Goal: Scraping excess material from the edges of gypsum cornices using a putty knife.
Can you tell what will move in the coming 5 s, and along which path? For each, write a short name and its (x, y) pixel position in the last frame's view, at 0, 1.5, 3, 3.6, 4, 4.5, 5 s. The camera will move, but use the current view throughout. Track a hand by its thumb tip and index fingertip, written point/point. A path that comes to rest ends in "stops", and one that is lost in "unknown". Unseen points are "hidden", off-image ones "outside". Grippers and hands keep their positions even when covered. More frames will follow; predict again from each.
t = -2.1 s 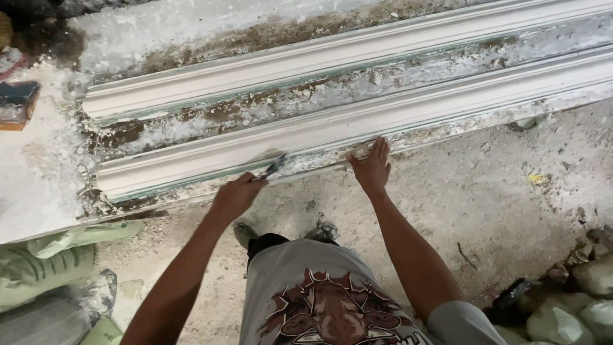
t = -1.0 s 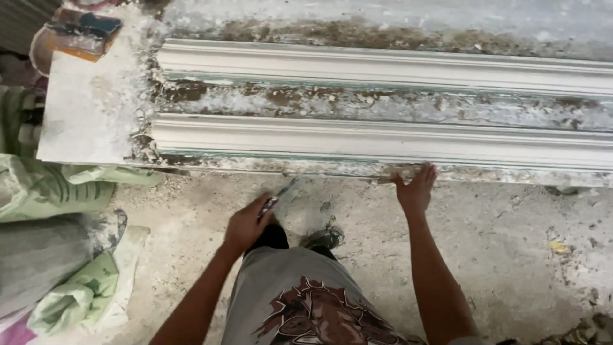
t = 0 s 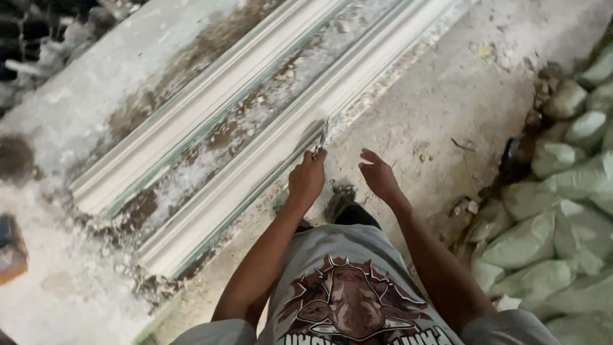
putty knife with dark handle: (319, 146) (363, 119) (384, 100) (369, 126) (441, 68) (384, 89) (445, 55)
left hand: (319, 165)/(324, 155) (363, 145)/(364, 134) (383, 121)/(382, 113) (371, 154)/(371, 141) (436, 87)/(437, 78) (383, 108)/(384, 101) (438, 73)/(447, 60)
right hand: (362, 165)/(364, 150) (375, 131)/(383, 101) (383, 127)/(395, 111) (395, 108)/(406, 86) (434, 81)/(450, 58) (459, 52)/(480, 31) (487, 49)/(486, 39)

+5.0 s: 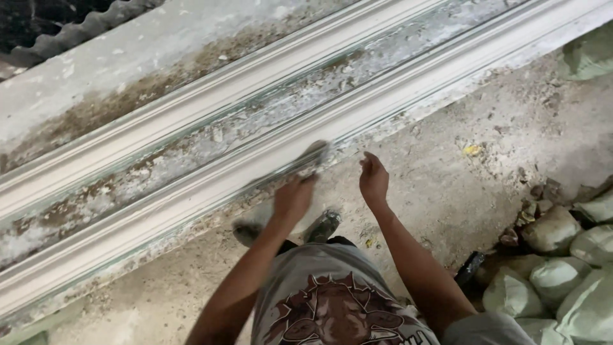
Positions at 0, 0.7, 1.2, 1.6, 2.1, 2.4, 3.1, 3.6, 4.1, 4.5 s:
putty knife with dark handle: (312, 168) (327, 148) (326, 144) (343, 136) (331, 162) (356, 142) (330, 166) (350, 161) (387, 145) (335, 166)
left hand: (304, 184)/(316, 172) (322, 164)/(330, 154) (319, 169)/(325, 155) (336, 158)/(344, 142) (325, 188)/(331, 171) (351, 164)/(357, 150) (321, 186)/(327, 175) (343, 182)/(352, 169) (374, 165)/(382, 153) (331, 185)/(339, 174)
right hand: (366, 160)/(369, 150) (374, 168)/(371, 162) (360, 166)/(357, 158) (358, 169)/(360, 160) (357, 170)/(366, 157) (361, 170)/(372, 156) (402, 143)/(420, 121) stops

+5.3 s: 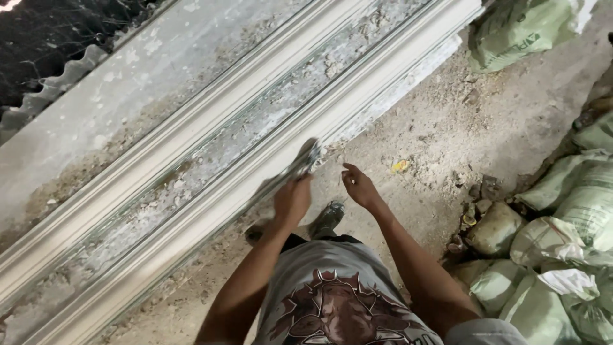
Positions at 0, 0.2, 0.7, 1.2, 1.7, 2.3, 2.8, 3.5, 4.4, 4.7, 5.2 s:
putty knife with dark handle: (307, 165) (316, 155) (321, 152) (339, 144) (347, 145) (316, 171) (336, 158) (348, 149) (310, 188) (333, 165) (326, 167)
left hand: (304, 185)/(310, 176) (316, 171)/(322, 163) (322, 170)/(323, 164) (338, 165)/(341, 154) (346, 167)/(348, 153) (312, 197)/(318, 182) (334, 180)/(338, 168) (347, 171)/(350, 159) (305, 215)/(312, 199) (331, 188)/(336, 177) (324, 189)/(328, 178)
right hand: (342, 174)/(343, 162) (342, 176)/(342, 166) (342, 176)/(342, 166) (350, 176)/(351, 166) (352, 178)/(351, 169) (348, 175)/(349, 167) (346, 176)/(348, 166) (349, 173)/(353, 157) (360, 160)/(366, 132) (360, 160)/(364, 134) (368, 141)/(376, 118)

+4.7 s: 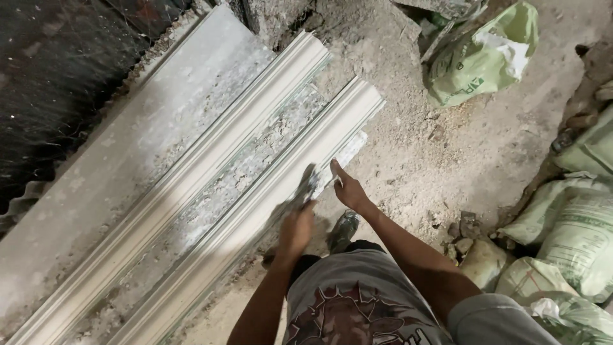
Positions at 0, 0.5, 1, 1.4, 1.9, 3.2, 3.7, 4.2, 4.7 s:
putty knife with dark handle: (308, 191) (302, 194) (310, 186) (314, 177) (335, 151) (346, 129) (340, 140) (291, 93) hidden
left hand: (310, 214)/(313, 202) (303, 215)/(306, 205) (310, 208)/(314, 197) (315, 196)/(321, 187) (338, 167)/(343, 159) (351, 141)/(350, 142) (340, 159)/(338, 155) (285, 114)/(288, 102) (258, 132)/(258, 134)
right hand: (336, 183)/(336, 158) (340, 165)/(345, 143) (335, 158)/(347, 136) (332, 159)/(347, 134) (337, 160)/(350, 141) (325, 168)/(329, 172) (326, 168)/(327, 168) (317, 165)/(330, 152) (316, 165)/(331, 150)

